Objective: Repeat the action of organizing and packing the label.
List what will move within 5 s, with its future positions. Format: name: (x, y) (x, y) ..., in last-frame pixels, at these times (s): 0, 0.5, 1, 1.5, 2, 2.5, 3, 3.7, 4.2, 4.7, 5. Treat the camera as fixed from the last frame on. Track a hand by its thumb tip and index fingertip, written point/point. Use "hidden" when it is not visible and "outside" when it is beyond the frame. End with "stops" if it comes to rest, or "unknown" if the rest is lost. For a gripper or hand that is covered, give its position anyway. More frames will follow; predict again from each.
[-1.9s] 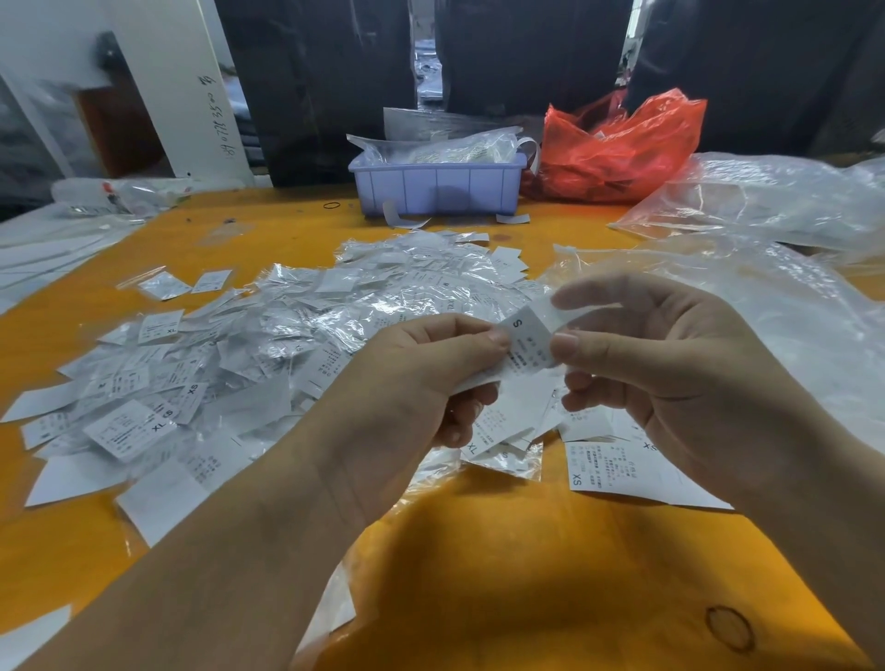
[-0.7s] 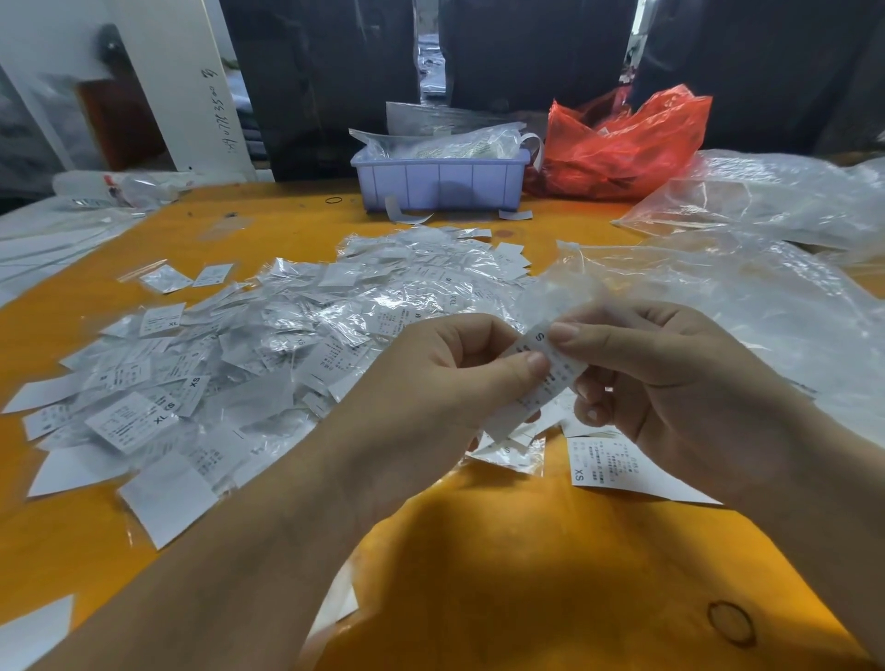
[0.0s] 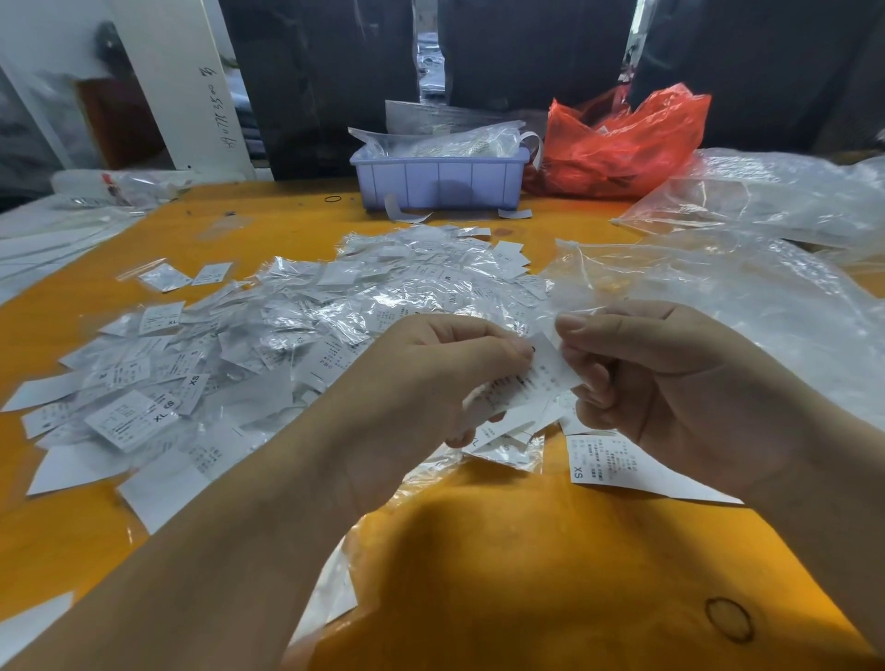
white S size label: (523, 382) (502, 376) (502, 357) (516, 365) (526, 339) (542, 329) (583, 308) (580, 330) (448, 370) hidden hidden
small clear plastic bag: (564, 325) (564, 324) (568, 329) (566, 315) (570, 303) (563, 315) (586, 305) (580, 327) (448, 370) hidden hidden
white XL size label: hidden hidden hidden hidden hidden hidden hidden hidden (576, 391) (583, 389) (553, 352)
left hand: (540, 360)/(552, 388) (515, 349)/(529, 378) (503, 330)/(519, 353) (526, 341)/(550, 357) (508, 339)/(518, 330) (507, 334)/(520, 325) (523, 342)/(524, 311) (537, 346)/(533, 350) (418, 340)/(395, 299) (475, 361)/(474, 360) (554, 350)/(523, 377)
right hand: (558, 335)/(581, 371) (547, 378)/(583, 404) (521, 395)/(529, 405) (537, 367)/(540, 399) (572, 339)/(564, 358) (549, 336)/(561, 353) (564, 330)/(543, 326) (530, 380)/(522, 367) (571, 394)/(569, 370) (562, 390)/(578, 397) (529, 384)/(528, 339)

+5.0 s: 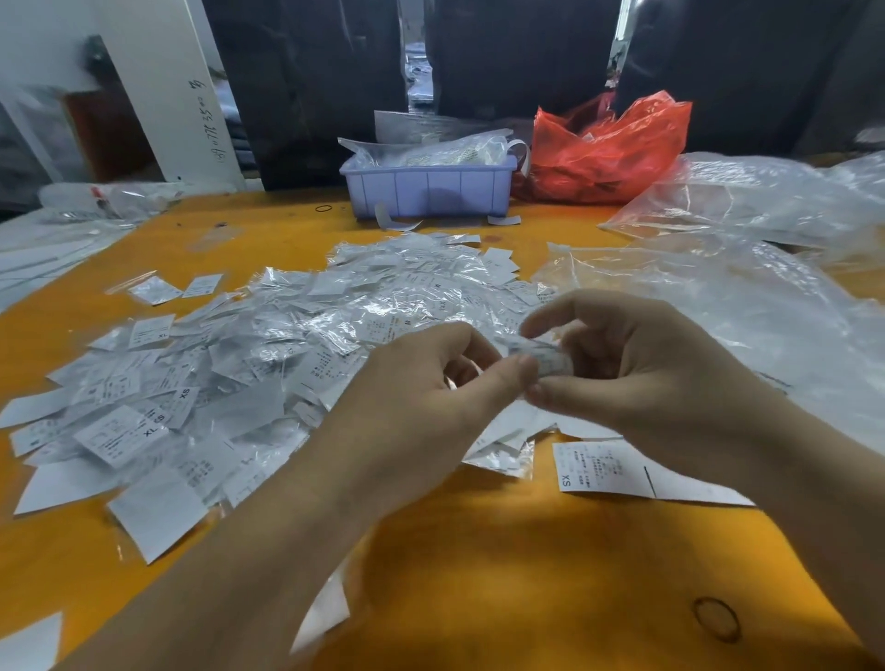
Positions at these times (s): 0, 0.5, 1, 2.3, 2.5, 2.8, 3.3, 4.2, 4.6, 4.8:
white XL size label: (539, 358) (501, 368) (523, 390) (524, 393) (527, 396) (527, 395) (525, 396) (502, 394) (513, 394) (506, 371)
small clear plastic bag: hidden hidden hidden hidden hidden (633, 331) (607, 305) (533, 328) (535, 338) (555, 320)
left hand: (539, 358)/(510, 384) (510, 367)/(545, 362) (514, 385)/(529, 410) (521, 391)/(512, 421) (525, 393)/(506, 425) (523, 392)/(522, 421) (518, 386)/(533, 409) (523, 349)/(531, 374) (539, 349)/(535, 373) (536, 356)/(527, 324)
right hand: (517, 391)/(515, 346) (562, 377)/(551, 362) (672, 320)/(666, 352) (668, 367)/(654, 369) (673, 366)/(648, 358) (675, 360)/(652, 366) (621, 310)/(613, 332) (543, 357)/(554, 360) (536, 379)/(543, 383) (563, 327)/(563, 356)

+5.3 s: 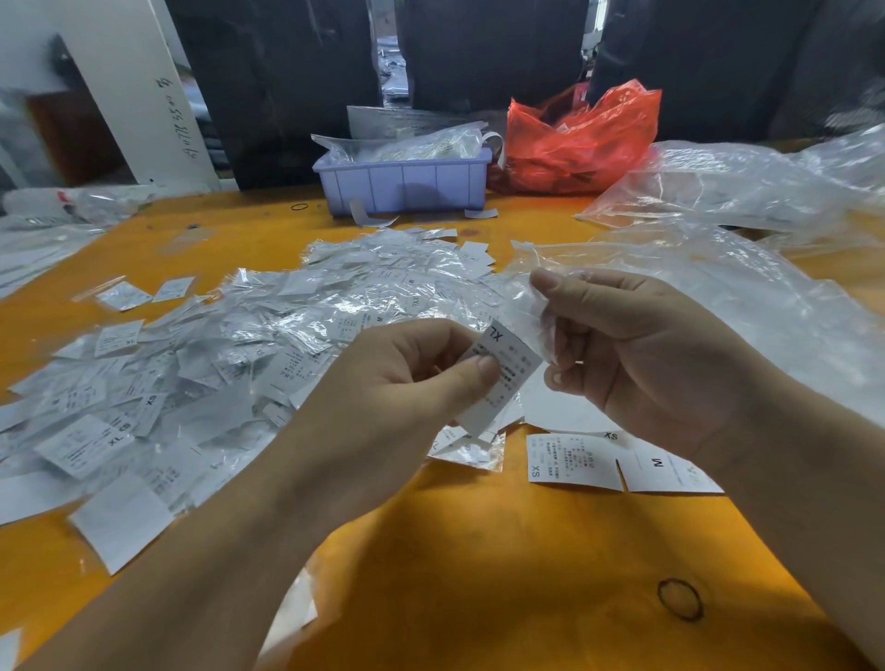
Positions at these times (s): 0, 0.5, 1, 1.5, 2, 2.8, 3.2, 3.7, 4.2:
white XL size label: (495, 376) (506, 402) (480, 381) (474, 374) (480, 373) (514, 315) (508, 329) (427, 355) hidden
small clear plastic bag: (526, 302) (519, 309) (517, 295) (526, 298) (524, 316) (519, 310) (510, 328) (427, 355) hidden
left hand: (496, 359)/(518, 372) (511, 368)/(528, 401) (480, 348)/(500, 375) (482, 336)/(489, 364) (485, 342)/(490, 376) (473, 351)/(480, 336) (494, 344)/(484, 330) (384, 330)/(368, 303) (497, 405)/(511, 411)
right hand: (534, 282)/(545, 327) (522, 303)/(531, 335) (516, 335)/(502, 340) (530, 346)/(515, 345) (515, 367)/(487, 368) (506, 346)/(480, 344) (492, 376)/(463, 368) (548, 341)/(540, 330) (616, 350)/(576, 348)

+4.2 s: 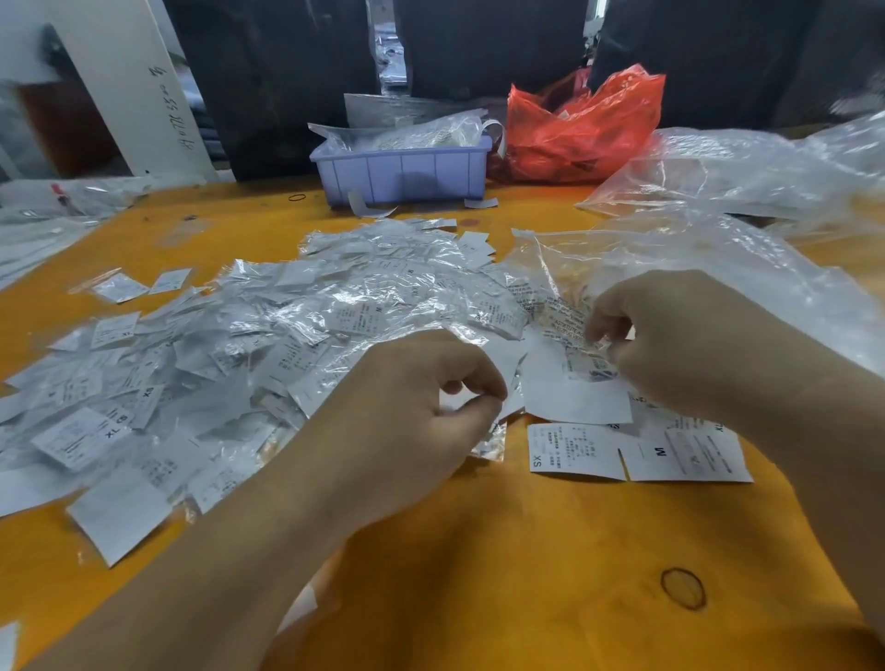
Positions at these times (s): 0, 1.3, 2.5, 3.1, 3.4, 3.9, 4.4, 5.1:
white L size label: hidden hidden (443, 341) (448, 339) (468, 337) hidden hidden (438, 300)
small clear plastic bag: hidden (510, 289) (542, 289) (547, 321) (534, 323) (509, 322) (503, 312) (541, 283)
left hand: (498, 394)/(513, 400) (564, 429)/(581, 358) (465, 328)/(473, 333) (433, 321)/(454, 313) (436, 339)/(472, 347) (479, 337)/(484, 359) (452, 309)/(475, 345) (437, 311)/(438, 271)
right hand: (619, 339)/(578, 337) (536, 305)/(537, 248) (569, 271)/(575, 287) (549, 348)/(508, 313) (521, 321)/(495, 322) (516, 338)/(498, 330) (518, 317)/(536, 330) (553, 282)/(572, 291)

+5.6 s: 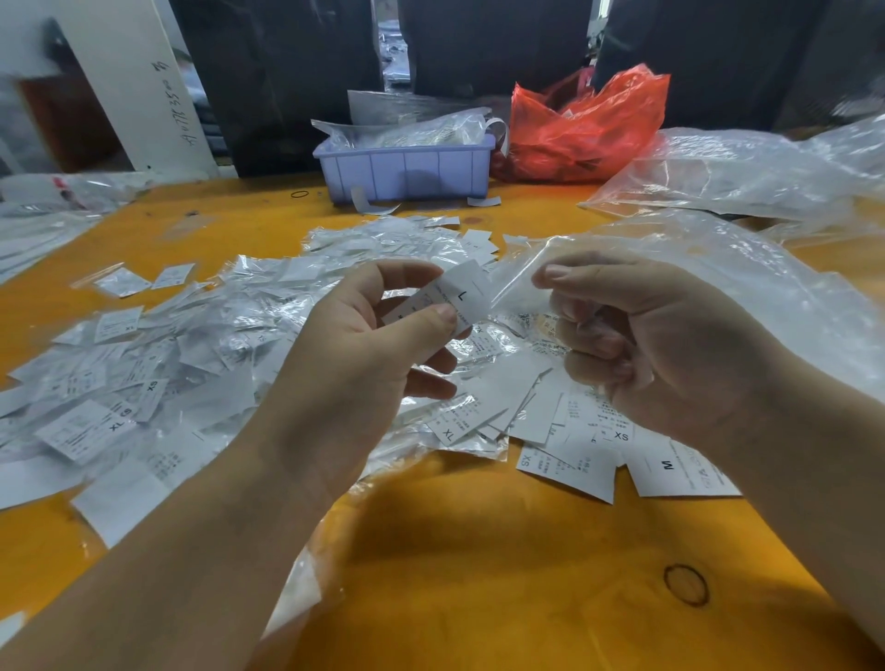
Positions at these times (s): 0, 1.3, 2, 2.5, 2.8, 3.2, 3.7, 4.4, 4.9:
white L size label: (442, 302) (446, 293) (450, 307) (452, 299) (452, 296) (444, 293) (447, 294) (441, 294) (458, 312)
left hand: (452, 315)/(454, 274) (448, 307)/(445, 265) (460, 322)/(456, 280) (452, 318)/(446, 273) (456, 319)/(449, 270) (449, 309)/(436, 260) (447, 313)/(439, 264) (442, 310)/(436, 263) (471, 328)/(462, 280)
right hand: (551, 291)/(535, 282) (558, 269)/(553, 298) (550, 269)/(549, 300) (552, 284)/(539, 295) (553, 291)/(533, 289) (557, 282)/(527, 292) (558, 275)/(536, 291) (556, 275)/(535, 293) (550, 281)/(529, 298)

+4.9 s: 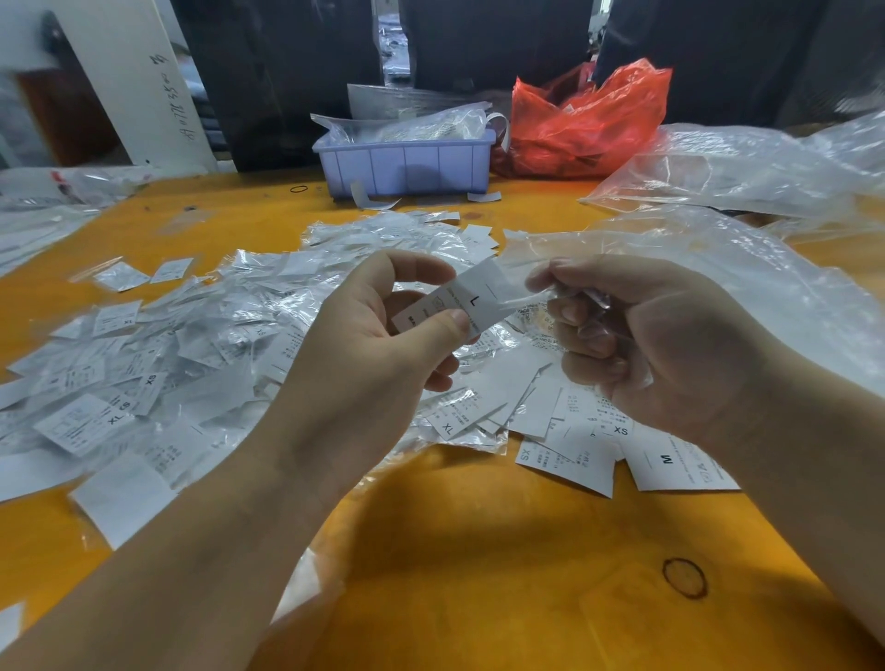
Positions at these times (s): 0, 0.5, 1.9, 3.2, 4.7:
white L size label: (458, 306) (440, 315) (488, 330) (481, 335) (466, 333)
small clear plastic bag: (542, 285) (527, 287) (558, 267) (551, 270) (549, 282)
left hand: (470, 321)/(462, 273) (456, 320)/(478, 313) (480, 320)/(496, 291) (475, 330)/(492, 310) (461, 326)/(474, 332)
right hand: (550, 275)/(529, 292) (543, 281)/(539, 315) (544, 282)/(563, 313) (522, 307)/(569, 329) (522, 340)/(527, 348)

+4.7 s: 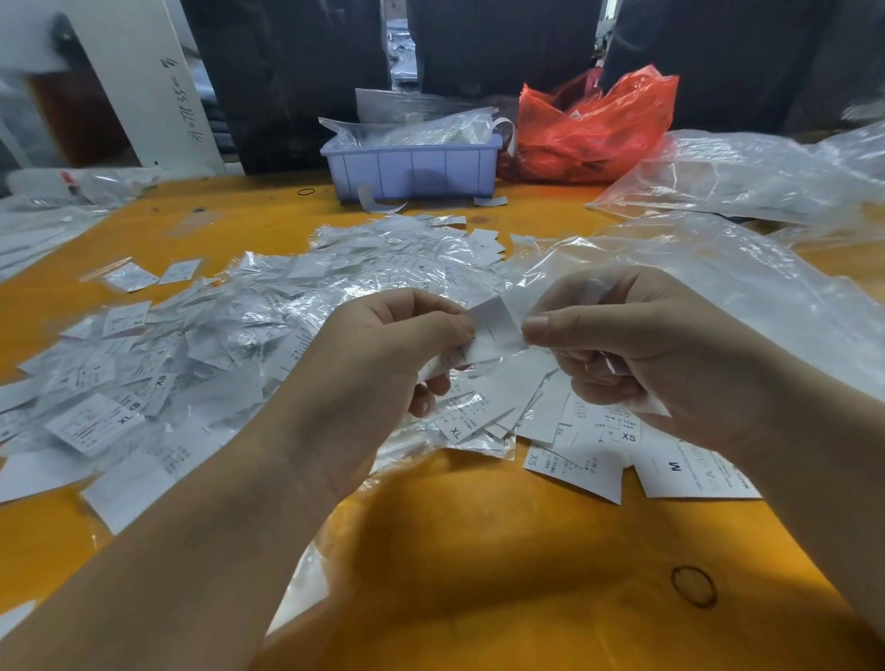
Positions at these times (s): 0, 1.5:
right hand: (533, 346)/(537, 354) (525, 372)/(524, 369)

